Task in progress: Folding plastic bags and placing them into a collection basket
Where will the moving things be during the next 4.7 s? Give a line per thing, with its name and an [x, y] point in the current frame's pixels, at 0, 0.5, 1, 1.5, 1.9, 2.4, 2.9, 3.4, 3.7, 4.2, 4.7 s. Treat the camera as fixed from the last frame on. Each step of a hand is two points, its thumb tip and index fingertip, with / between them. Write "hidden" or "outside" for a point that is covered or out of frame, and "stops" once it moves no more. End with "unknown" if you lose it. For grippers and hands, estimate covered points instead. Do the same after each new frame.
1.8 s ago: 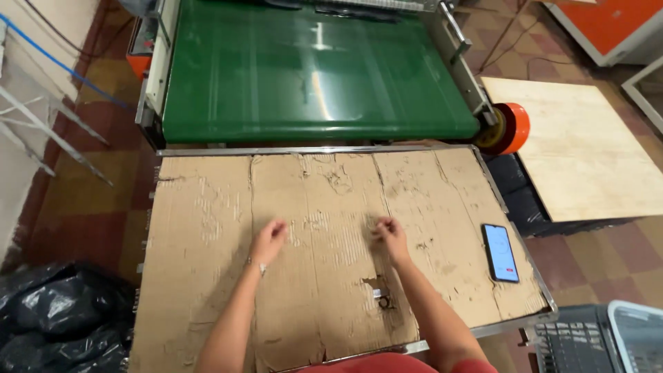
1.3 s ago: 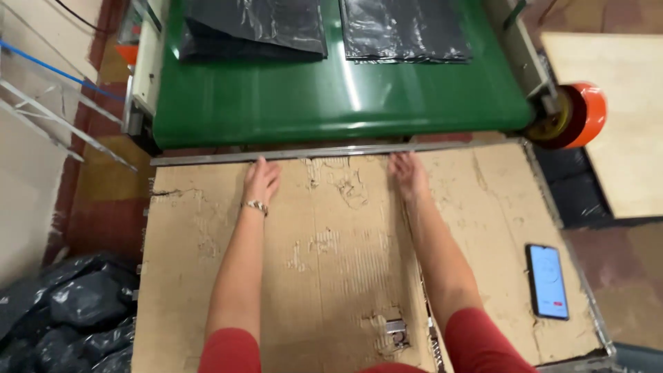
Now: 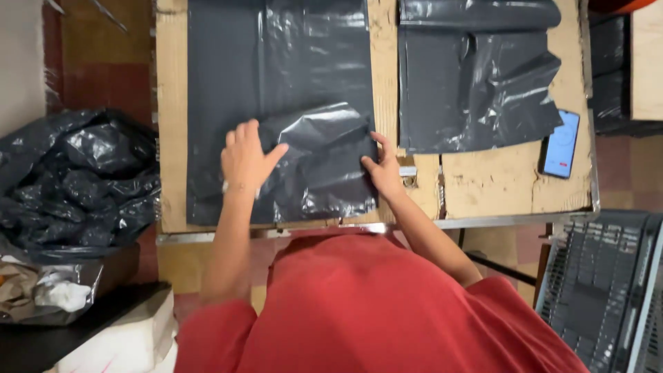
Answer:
black plastic bag: [280, 109] [279, 118] [278, 112] [308, 175] [299, 99] [289, 76] [294, 68] [289, 70] [294, 105] [292, 111] [290, 120]
left hand: [284, 148]/[256, 125] [292, 201]/[300, 188] [296, 231]/[273, 200] outside/[204, 327] [180, 102]/[191, 95] [199, 52]/[187, 51] [210, 37]/[185, 30] [211, 33]/[249, 56] [170, 57]/[199, 61] [266, 84]/[239, 54] [254, 187]/[228, 144]
right hand: [364, 160]/[374, 133] [355, 157]/[359, 159] [348, 157]/[350, 128] [458, 242]/[442, 232] [417, 109]/[425, 115] [349, 15]/[361, 6] outside outside [369, 119]/[367, 121] [318, 124]/[319, 86] [318, 115]/[332, 80]

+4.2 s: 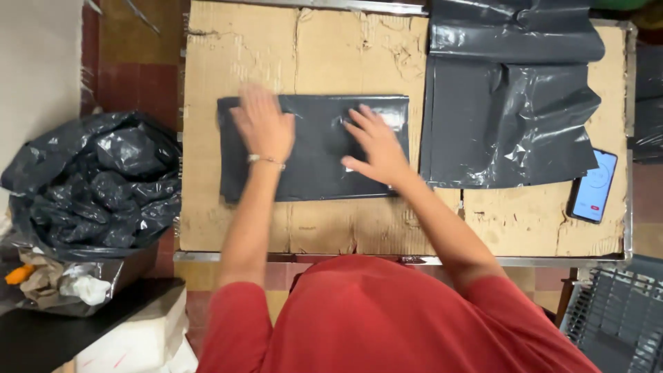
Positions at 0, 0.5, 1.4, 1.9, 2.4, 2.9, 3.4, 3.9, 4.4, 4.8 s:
black plastic bag: [315, 147] [312, 153] [318, 168] [271, 168] stops
black plastic bag: [512, 93] [512, 93] [512, 93] [484, 110] [494, 106] [513, 95] [492, 230] [486, 134] [441, 122] [448, 117]
left hand: [291, 115]/[266, 87] [273, 217]/[250, 174] [268, 166]/[260, 164] [423, 180]/[418, 165] [428, 146]/[427, 145] [451, 166]/[456, 155] outside outside/[464, 23] [389, 81]/[382, 76] [453, 95]/[451, 77]
right hand: [340, 163]/[344, 124] [341, 149]/[357, 115] [376, 196]/[362, 200] [577, 122]/[596, 114] [598, 115]/[621, 83] [645, 106]/[634, 96] [652, 318]/[646, 301] outside [539, 61]/[548, 57] [526, 65]/[546, 64]

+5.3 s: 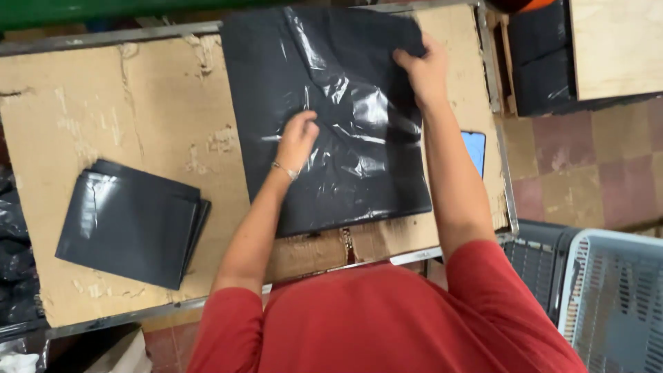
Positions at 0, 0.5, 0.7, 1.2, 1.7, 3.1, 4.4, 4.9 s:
black plastic bag: [133, 224] [133, 224] [133, 224] [133, 224] [133, 224] hidden hidden [536, 307]
black plastic bag: [329, 122] [337, 180] [338, 182] [341, 201] [375, 188] [112, 245] [333, 310] [615, 347]
left hand: [312, 125]/[315, 114] [269, 146]/[256, 136] [257, 168]/[233, 145] [342, 265]/[329, 260] [337, 173]/[328, 179] [73, 217]/[69, 218] unknown
right hand: [395, 55]/[399, 46] [411, 191]/[413, 194] [420, 189]/[415, 193] [324, 265]/[324, 244] [406, 228]/[393, 228] [181, 220]/[189, 216] [360, 308]/[383, 283] [607, 364]/[606, 362]

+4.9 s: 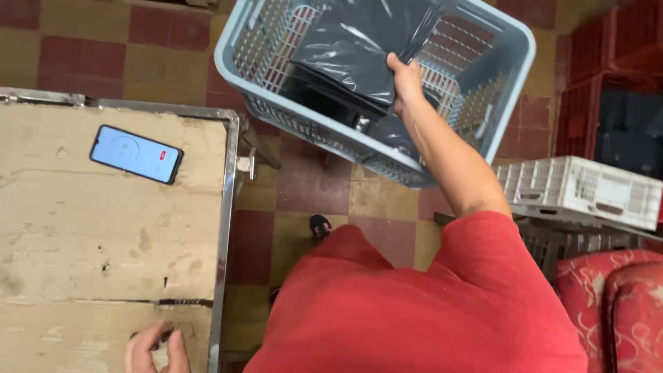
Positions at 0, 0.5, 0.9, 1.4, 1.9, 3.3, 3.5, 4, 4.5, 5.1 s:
black plastic bag: [331, 98] [303, 122] [300, 121] hidden hidden hidden hidden hidden hidden hidden
black plastic bag: [363, 47] [329, 75] [328, 75] [324, 70] [229, 146] hidden hidden hidden hidden hidden
left hand: [176, 332]/[166, 323] [182, 328]/[175, 321] [193, 290]/[191, 285] [191, 314]/[188, 306] outside outside outside outside outside outside
right hand: [389, 54]/[392, 51] [352, 89]/[356, 92] [348, 92]/[348, 92] [344, 88]/[351, 94] [100, 239]/[75, 222] outside outside outside [90, 358]/[84, 330] [129, 366]/[117, 348]

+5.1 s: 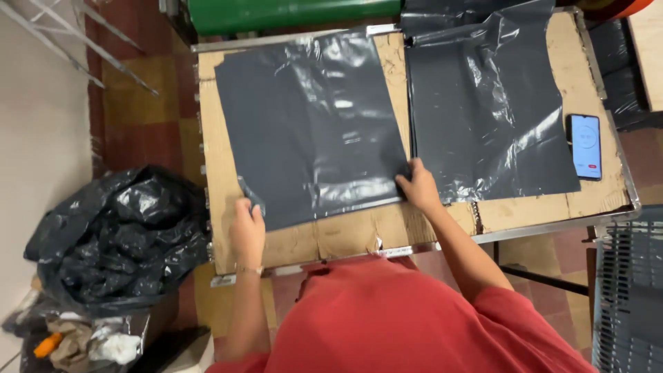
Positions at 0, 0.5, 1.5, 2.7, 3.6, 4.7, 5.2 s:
black plastic bag: [311, 130] [314, 132] [307, 168] [339, 193] [324, 178] stops
black plastic bag: [487, 106] [487, 106] [487, 106] [487, 106] [489, 124] [486, 115] [564, 197]
left hand: [257, 209]/[250, 205] [338, 163]/[325, 136] [215, 129]/[216, 132] [306, 172]/[319, 194] [431, 198]/[438, 162] [457, 155]/[457, 145] [613, 309]/[589, 293]
right hand: [398, 178]/[408, 165] [361, 85]/[385, 69] [403, 177]/[386, 167] [364, 232]/[358, 236] [501, 176]/[501, 172] [488, 202]/[480, 197] outside

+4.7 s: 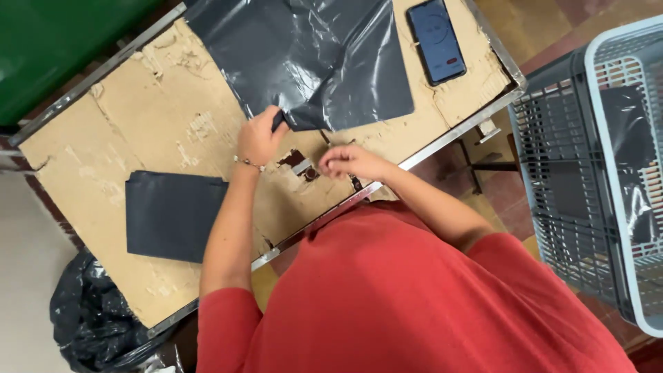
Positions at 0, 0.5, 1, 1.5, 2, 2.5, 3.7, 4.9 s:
black plastic bag: [311, 60] [237, 182] [288, 72] [291, 60] [288, 62] [292, 114] [336, 137] [184, 214]
left hand: [287, 127]/[282, 118] [270, 339]/[279, 313] [197, 65]/[206, 76] [227, 75]/[198, 69] [298, 85]/[285, 73] [198, 92]/[227, 97] [324, 110]/[329, 136] [142, 208]/[125, 219]
right hand: [328, 166]/[320, 165] [454, 170]/[453, 144] outside outside outside [386, 94]/[380, 94] [386, 171]/[384, 171] [259, 195]/[255, 177]

